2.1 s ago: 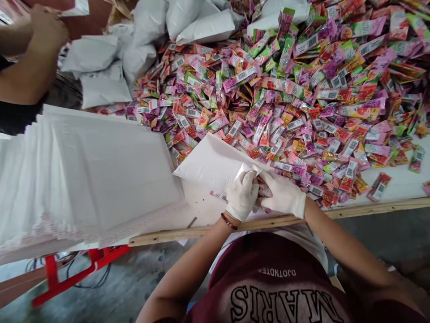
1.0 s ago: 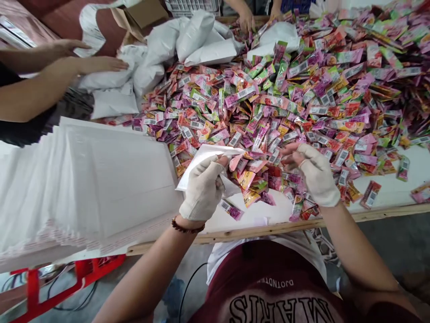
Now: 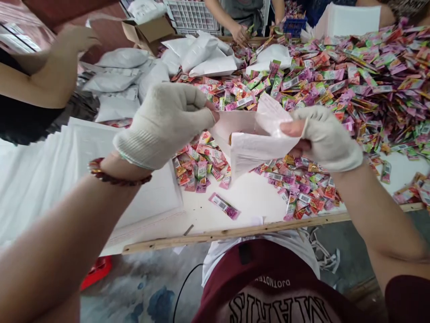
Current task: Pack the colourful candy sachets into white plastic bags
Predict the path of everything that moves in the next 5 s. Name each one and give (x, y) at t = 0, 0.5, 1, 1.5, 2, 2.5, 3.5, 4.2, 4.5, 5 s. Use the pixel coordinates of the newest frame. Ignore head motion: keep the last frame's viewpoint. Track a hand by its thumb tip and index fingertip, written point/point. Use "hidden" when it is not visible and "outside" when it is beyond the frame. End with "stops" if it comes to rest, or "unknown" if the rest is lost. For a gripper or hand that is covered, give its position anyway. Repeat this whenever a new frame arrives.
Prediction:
white padded plastic bag: (254, 139) (221, 176) (216, 171) (214, 168) (215, 167) (218, 170) (208, 182) (167, 92) stops
left hand: (211, 115)/(213, 121) (243, 180)/(241, 173) (244, 184)/(248, 174) (241, 188)/(249, 178) (244, 197)/(250, 182) (227, 214)/(227, 208) (206, 190)/(200, 195) (260, 205)/(263, 178) (249, 203)/(249, 179) (265, 183)/(268, 184)
right hand: (278, 130)/(294, 148) (256, 205)/(247, 199) (256, 196)/(250, 195) (263, 189)/(262, 192) (319, 213)/(308, 208) (257, 191)/(251, 187) (237, 185)/(241, 184) (272, 192)/(277, 169) (276, 202)/(272, 186) (302, 172)/(295, 169)

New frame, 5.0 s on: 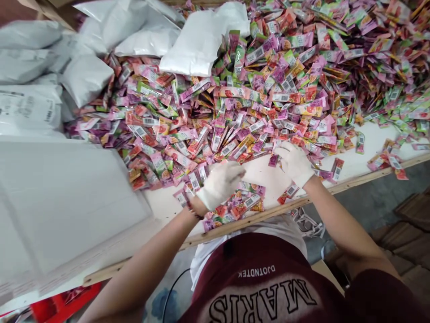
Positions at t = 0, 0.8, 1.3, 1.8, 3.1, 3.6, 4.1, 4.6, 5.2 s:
bunch of candy sachets: (275, 160) (290, 164) (282, 147) (276, 143) (268, 161) (235, 122) (251, 172) (249, 143) (247, 159)
handful of candy sachets: hidden (231, 167) (212, 143) (208, 141) (220, 140) (159, 147) (158, 163) (239, 143) (229, 145)
left hand: (240, 176)/(244, 176) (237, 175)/(231, 170) (226, 153)/(223, 142) (220, 148)/(220, 146) (230, 160)/(229, 154) (187, 151)/(171, 153) (183, 163)/(172, 166) (241, 153)/(239, 150) (230, 154)/(226, 148)
right hand: (280, 157)/(272, 154) (295, 166)/(287, 159) (282, 153)/(278, 143) (277, 148)/(269, 140) (273, 165)/(262, 155) (236, 132)/(231, 116) (256, 176)/(249, 170) (259, 156)/(248, 153) (249, 169)/(251, 159)

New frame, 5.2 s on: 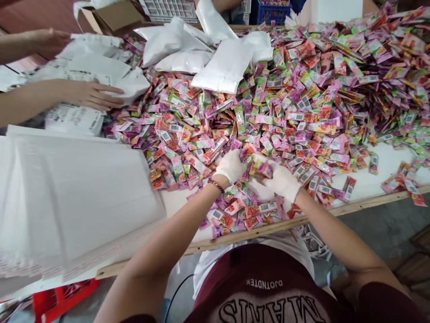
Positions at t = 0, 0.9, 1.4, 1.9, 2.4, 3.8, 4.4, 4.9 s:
bunch of candy sachets: (261, 169) (296, 155) (273, 148) (273, 161) (273, 174) (273, 175) (240, 181) (169, 227)
handful of candy sachets: (245, 154) (245, 166) (234, 164) (233, 165) (247, 188) (221, 186) hidden hidden
left hand: (244, 162)/(242, 156) (246, 181)/(248, 175) (234, 171)/(236, 161) (230, 175)/(231, 163) (242, 196)/(254, 187) (240, 194)/(235, 184) unknown
right hand: (262, 179)/(265, 169) (285, 165)/(288, 164) (271, 158)/(270, 150) unknown

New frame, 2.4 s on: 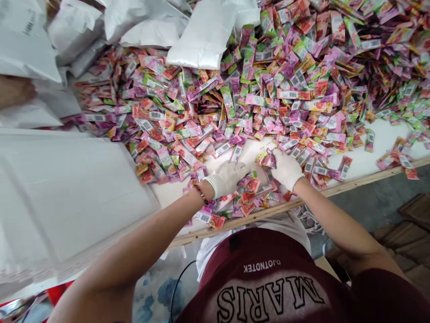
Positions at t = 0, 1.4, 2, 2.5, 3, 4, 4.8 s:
white padded plastic bag: (81, 196) (81, 196) (81, 196) (66, 184) (73, 190) (206, 162) (190, 168)
bunch of candy sachets: (267, 160) (267, 160) (233, 169) (162, 220) (263, 164) hidden (241, 180)
handful of candy sachets: (242, 175) (213, 175) hidden hidden hidden hidden hidden
left hand: (237, 184)/(249, 174) (234, 182)/(228, 172) unknown
right hand: (274, 168)/(272, 156) (259, 169)/(256, 163) (226, 188)/(224, 165) (164, 225)/(164, 226) (259, 163)/(259, 165) unknown

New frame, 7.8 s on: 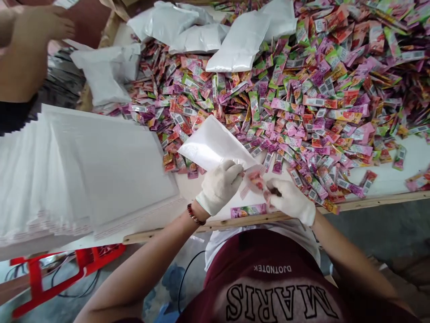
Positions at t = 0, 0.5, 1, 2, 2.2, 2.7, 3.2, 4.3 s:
white padded plastic bag: (216, 153) (240, 155) (235, 153) (234, 152) (234, 151) (233, 152) (232, 152) (181, 55)
left hand: (242, 175)/(243, 173) (251, 168)/(249, 162) (255, 161)/(257, 152) (257, 175)/(262, 159) (258, 178)/(258, 170) (230, 190)/(230, 192) (229, 177)/(221, 180) (243, 177)/(234, 159)

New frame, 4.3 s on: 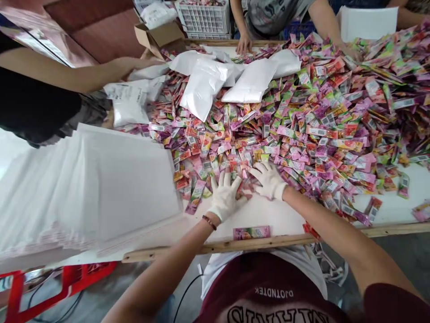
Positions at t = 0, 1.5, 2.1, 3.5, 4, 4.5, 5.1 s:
handful of candy sachets: hidden (241, 187) (220, 191) (237, 183) (220, 183) (234, 187) (214, 204)
handful of candy sachets: hidden (207, 147) (198, 187) (200, 185) (197, 191) (199, 189) (200, 188)
left hand: (249, 196)/(241, 177) (220, 163)/(218, 160) (197, 201)/(195, 194) (207, 203)/(210, 195) (203, 203)/(199, 193) (208, 208)/(208, 195) (201, 198)/(199, 189)
right hand: (254, 186)/(249, 171) (246, 195)/(245, 188) (224, 198)/(225, 189) (242, 189)/(243, 182) (221, 191)/(225, 176) (240, 195)/(238, 183) (225, 208)/(213, 203)

